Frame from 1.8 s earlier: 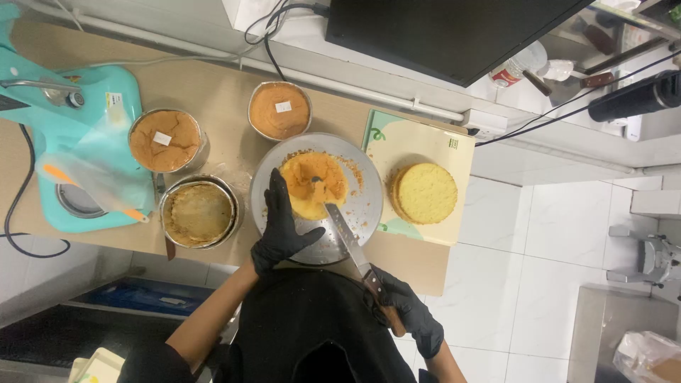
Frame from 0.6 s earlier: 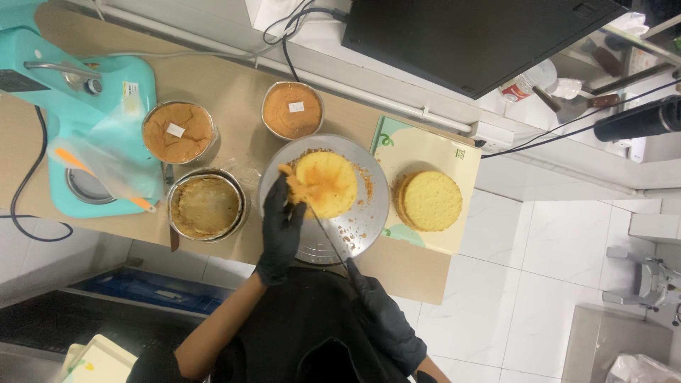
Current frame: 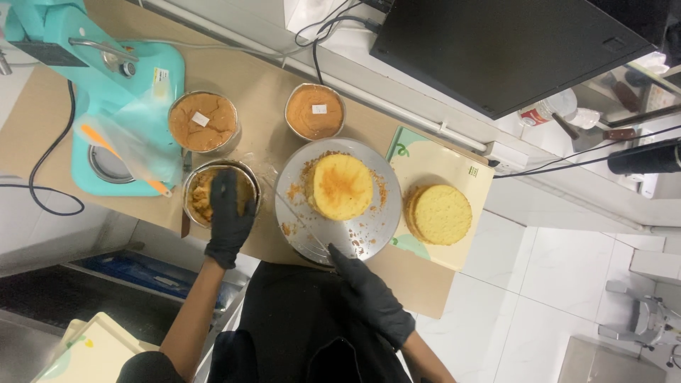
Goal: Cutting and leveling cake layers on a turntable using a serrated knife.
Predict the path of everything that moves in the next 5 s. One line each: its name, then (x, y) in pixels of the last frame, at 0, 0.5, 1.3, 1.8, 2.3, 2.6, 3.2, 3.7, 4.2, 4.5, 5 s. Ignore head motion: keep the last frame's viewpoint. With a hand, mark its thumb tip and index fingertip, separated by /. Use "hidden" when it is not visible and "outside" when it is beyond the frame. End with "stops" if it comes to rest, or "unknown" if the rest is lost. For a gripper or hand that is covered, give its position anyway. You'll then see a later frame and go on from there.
long serrated knife with wooden handle: (318, 240) (402, 232) (394, 236) (385, 231) (389, 235) (377, 240) (383, 226) (376, 227) (372, 237) (365, 230) (362, 240)
round yellow sponge cake: (342, 187) (345, 186) (342, 192) (354, 192) (346, 207) (345, 212) (351, 192) (351, 191) stops
brown cake crust trimmings: (204, 197) (219, 193) stops
left hand: (252, 200)/(231, 172) (325, 200)/(312, 158) (328, 194)/(336, 149) (348, 210)/(342, 162) (325, 226)/(343, 182) (319, 235)/(343, 212) (350, 203)/(346, 162) (361, 202)/(354, 162) (360, 202)/(351, 163) (361, 199)/(346, 160) (361, 197)/(343, 160)
right hand: (343, 286)/(333, 248) (406, 279)/(408, 251) (399, 308)/(406, 272) (383, 284)/(393, 253) (390, 295)/(397, 258) (380, 288)/(384, 255) (389, 268)/(387, 245) (380, 264)/(381, 244) (380, 273)/(378, 253) (375, 268)/(374, 248) (371, 273)/(370, 250)

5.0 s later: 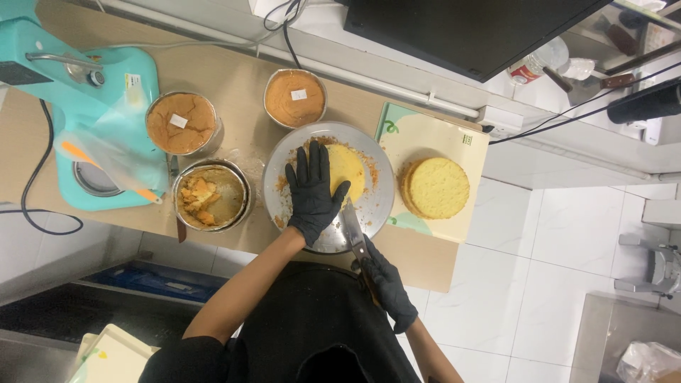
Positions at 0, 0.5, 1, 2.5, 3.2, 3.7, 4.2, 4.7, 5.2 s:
long serrated knife with wooden handle: (353, 228) (346, 214) (345, 217) (332, 224) (340, 234) (310, 214) (376, 212) (418, 213) (376, 210)
thin round sponge slice: hidden hidden hidden (331, 186) (332, 183) (332, 182) (333, 184) (246, 165) (200, 196)
left hand: (346, 185)/(322, 149) (326, 166)/(312, 129) (327, 165)/(314, 132) (303, 186)/(282, 166) (304, 198)/(292, 178) (292, 191)/(298, 172) (338, 180)/(341, 147) (222, 163)/(227, 150) (303, 197)/(300, 158)
right hand: (366, 260)/(363, 237) (363, 248)/(359, 226) (357, 248)/(354, 228) (346, 260)/(343, 236) (358, 266)/(354, 244) (345, 266)/(328, 246) (398, 272)/(384, 253) (430, 257)/(415, 233) (385, 249)/(385, 225)

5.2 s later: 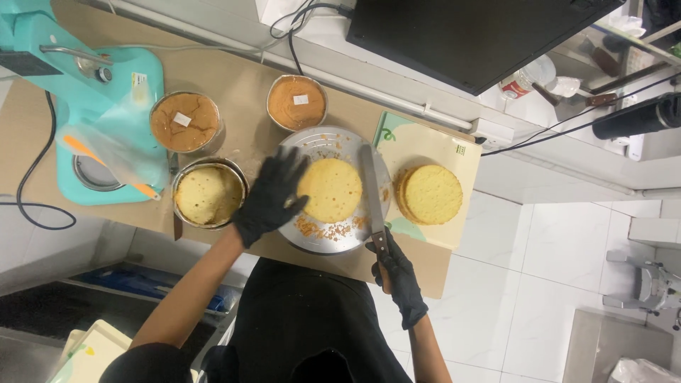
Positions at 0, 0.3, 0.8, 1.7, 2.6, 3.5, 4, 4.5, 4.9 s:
long serrated knife with wooden handle: (376, 215) (367, 219) (366, 221) (355, 222) (340, 210) (347, 224) (341, 217) (344, 219) (340, 215)
round yellow sponge cake: (330, 189) (330, 189) (330, 189) (333, 190) (336, 176) (340, 182) stops
left hand: (306, 198)/(305, 159) (350, 206)/(358, 169) (351, 204)/(358, 166) (351, 196)/(350, 158) (358, 183)/(337, 143) (353, 176)/(352, 145) (352, 175)/(334, 138) (323, 172)/(305, 150) (322, 177)/(304, 159)
right hand: (384, 253)/(384, 230) (376, 257)/(374, 235) (371, 258)/(370, 235) (365, 259)/(365, 236) (346, 237)/(346, 215) (360, 261)/(358, 238) (354, 247)/(349, 224) (356, 249)/(354, 229) (351, 246)/(348, 224)

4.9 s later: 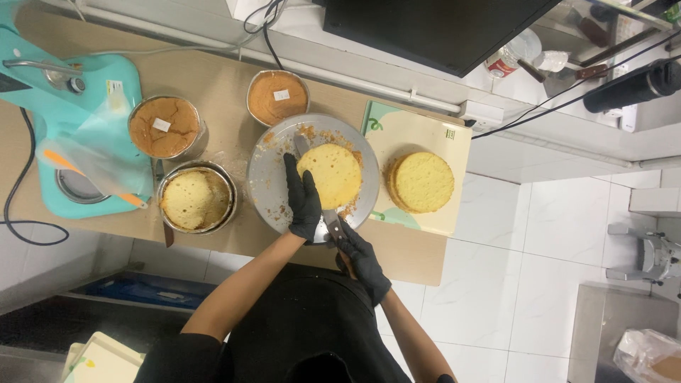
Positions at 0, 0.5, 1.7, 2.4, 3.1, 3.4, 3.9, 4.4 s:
long serrated knife with wooden handle: (329, 212) (318, 205) (372, 184) (367, 202) (452, 232) (457, 227) (412, 199) (427, 193)
round yellow sponge cake: (329, 177) (324, 171) (324, 173) (335, 177) (405, 113) (395, 129) (396, 135) (396, 135)
round metal tin with brown cake: (278, 98) (278, 98) (278, 98) (278, 98) (278, 98) (278, 98) (278, 108) (307, 82)
clear plastic wrap with white label: (281, 95) (281, 95) (281, 95) (281, 95) (281, 95) (281, 95) (281, 104) (304, 90)
left hand: (307, 174)/(288, 158) (307, 178)/(284, 162) (286, 180)/(290, 170) (327, 181)/(311, 162) (405, 105)/(388, 97) (397, 117)/(376, 90) (254, 103)/(250, 107) (262, 93)/(262, 84)
right hand: (341, 242)/(338, 220) (330, 235)/(329, 213) (381, 230)/(384, 202) (368, 247)/(377, 220) (437, 265)/(449, 249) (439, 258)/(452, 243) (407, 246)/(418, 219) (383, 236)/(396, 225)

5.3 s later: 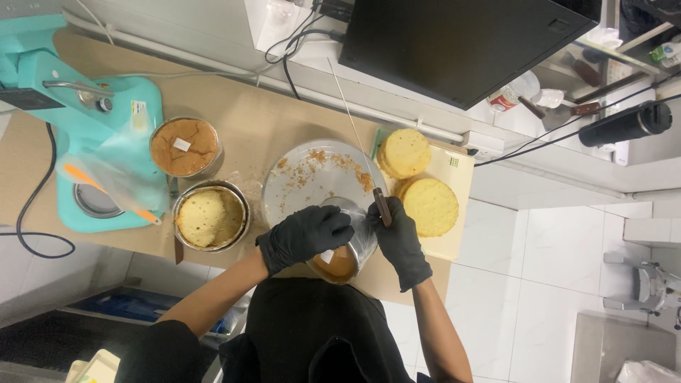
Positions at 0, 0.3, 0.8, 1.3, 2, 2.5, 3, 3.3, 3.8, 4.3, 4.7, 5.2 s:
long serrated knife with wooden handle: (367, 165) (374, 149) (393, 150) (386, 181) (368, 189) (378, 188) (393, 199) (413, 209) (431, 222) (382, 191) (360, 189) (353, 196)
round metal tin with brown cake: (340, 243) (331, 233) (329, 227) (302, 205) (302, 205) (302, 205) (302, 205) (302, 205) (316, 204) (320, 204) stops
clear plastic wrap with white label: (328, 255) (321, 246) (333, 231) (322, 217) (186, 192) (228, 210) (230, 213) (224, 216) stops
left hand: (334, 238)/(348, 231) (331, 228)/(343, 219) (325, 205)/(341, 198) (350, 210)/(354, 195) (141, 199)/(136, 192) (217, 234)/(226, 226) (221, 226)/(221, 225) (300, 206)/(281, 167) (342, 225)/(334, 180) (346, 223)/(335, 178) (346, 224)/(335, 180) (350, 219)/(334, 177)
right hand: (373, 219)/(375, 208) (360, 225)/(362, 214) (371, 209)/(381, 190) (359, 227)/(363, 217) (374, 244)/(371, 215) (381, 249)/(381, 217) (399, 274)/(408, 219) (426, 329)/(426, 259) (477, 241)/(477, 235) (408, 181)/(411, 178) (353, 180)/(351, 179) (348, 191)/(347, 188)

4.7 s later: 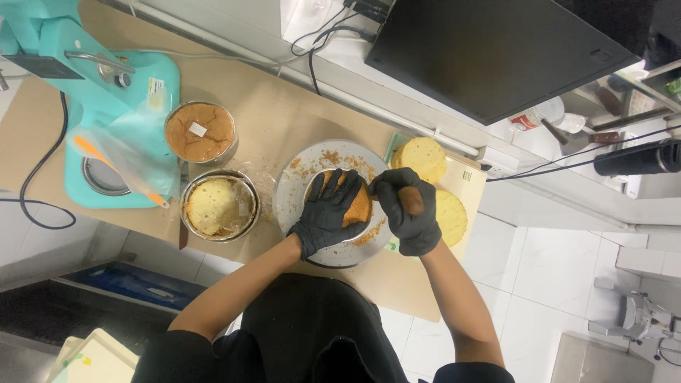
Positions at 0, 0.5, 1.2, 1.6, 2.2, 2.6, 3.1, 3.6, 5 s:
long serrated knife with wooden handle: (388, 195) (380, 200) (395, 203) (390, 209) (402, 212) (400, 211) (404, 210) (407, 209) (419, 214)
round metal tin with brown cake: (338, 203) (340, 205) (347, 212) (344, 210) (350, 200) (350, 206) (353, 202) (354, 202) (365, 202)
left hand: (362, 226)/(356, 181) (367, 222)/(356, 179) (343, 254)/(364, 184) (350, 252)/(352, 177) (375, 239)/(352, 174) (346, 252)/(375, 204) (370, 238)/(374, 190) (362, 240)/(375, 193) (367, 244)/(385, 201)
right hand: (384, 185)/(381, 183) (376, 195)/(374, 191) (400, 192)/(394, 194) (390, 194)/(386, 196) (428, 196)/(424, 195) (417, 188)/(418, 194) (411, 190)/(416, 193) (423, 193)/(430, 193) (435, 192)/(449, 187)

